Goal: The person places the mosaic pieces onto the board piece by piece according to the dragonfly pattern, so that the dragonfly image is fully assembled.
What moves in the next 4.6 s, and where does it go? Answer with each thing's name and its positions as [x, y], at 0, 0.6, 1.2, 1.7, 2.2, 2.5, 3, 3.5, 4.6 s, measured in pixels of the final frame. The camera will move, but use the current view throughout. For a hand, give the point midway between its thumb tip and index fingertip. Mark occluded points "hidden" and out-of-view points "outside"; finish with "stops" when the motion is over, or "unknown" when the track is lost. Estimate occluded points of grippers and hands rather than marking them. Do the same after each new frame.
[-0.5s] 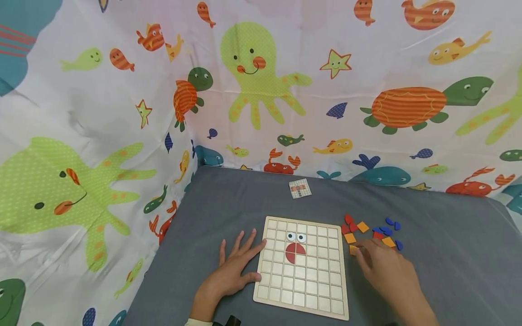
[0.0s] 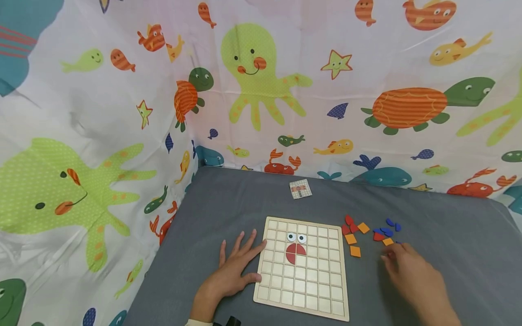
red quarter-circle piece: [392, 254] [391, 254] [388, 256] [384, 259] [370, 259] [367, 264] [368, 265] [356, 260] [303, 265]
right hand: [383, 257] [391, 255] [387, 259] [381, 262] [370, 263] [365, 266] [362, 265] [349, 261] [302, 268]

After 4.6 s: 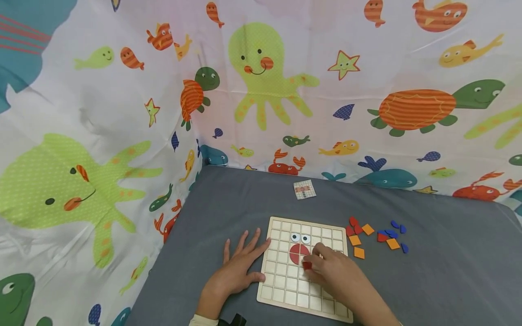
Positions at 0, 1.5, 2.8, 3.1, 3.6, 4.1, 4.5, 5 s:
orange square piece: [359, 253] [359, 253] [357, 252] [356, 252] [356, 255] [328, 246] [302, 242] [286, 244]
right hand: [306, 269] [317, 262] [357, 256] [358, 255] [355, 256] [330, 249] [304, 244] [288, 245]

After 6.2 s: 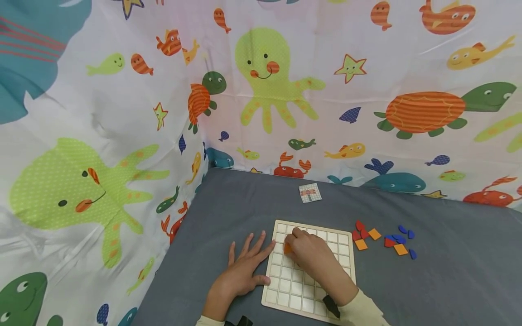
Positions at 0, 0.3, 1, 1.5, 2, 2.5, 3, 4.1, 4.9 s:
right hand: [290, 247] [288, 248] [290, 249] [312, 240] [342, 233] [359, 237] [359, 236] [359, 237] [361, 241]

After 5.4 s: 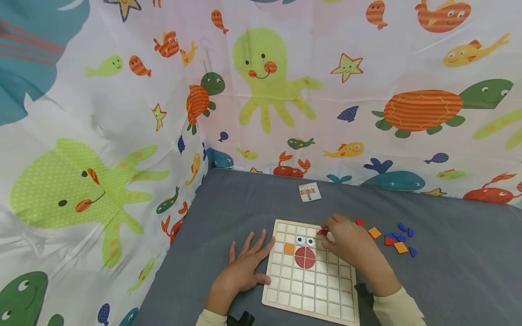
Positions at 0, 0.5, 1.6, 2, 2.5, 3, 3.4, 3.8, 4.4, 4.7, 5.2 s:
red quarter-circle piece: [322, 233] [284, 244] [278, 247] stops
right hand: [323, 236] [288, 244] [281, 245] [282, 246] [284, 246] [296, 250] [326, 242] [356, 243] [359, 249] [358, 248] [359, 244]

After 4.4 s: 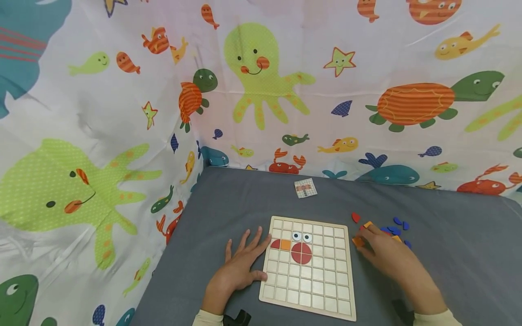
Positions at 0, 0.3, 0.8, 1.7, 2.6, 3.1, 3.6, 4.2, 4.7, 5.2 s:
orange square piece: [358, 242] [356, 241] [356, 235] [359, 238] [300, 250] [286, 254] stops
right hand: [354, 243] [353, 243] [355, 238] [354, 237] [301, 250] [288, 254] [286, 255] [287, 262] [289, 261] [300, 257]

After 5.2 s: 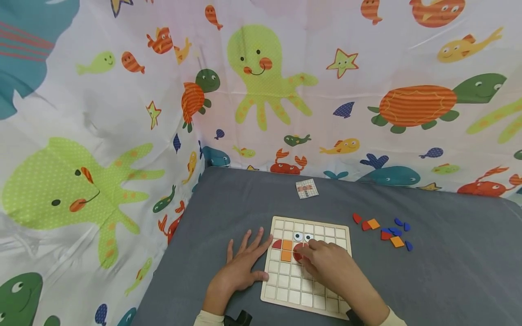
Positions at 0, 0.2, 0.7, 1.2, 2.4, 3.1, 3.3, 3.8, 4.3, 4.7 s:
red quarter-circle piece: [365, 226] [365, 226] [365, 226] [365, 226] [364, 223] [357, 226] [342, 228] [301, 238] [276, 252] [272, 258]
right hand: [302, 257] [311, 252] [345, 236] [365, 229] [363, 224] [357, 227] [344, 230] [302, 238] [280, 250] [276, 252]

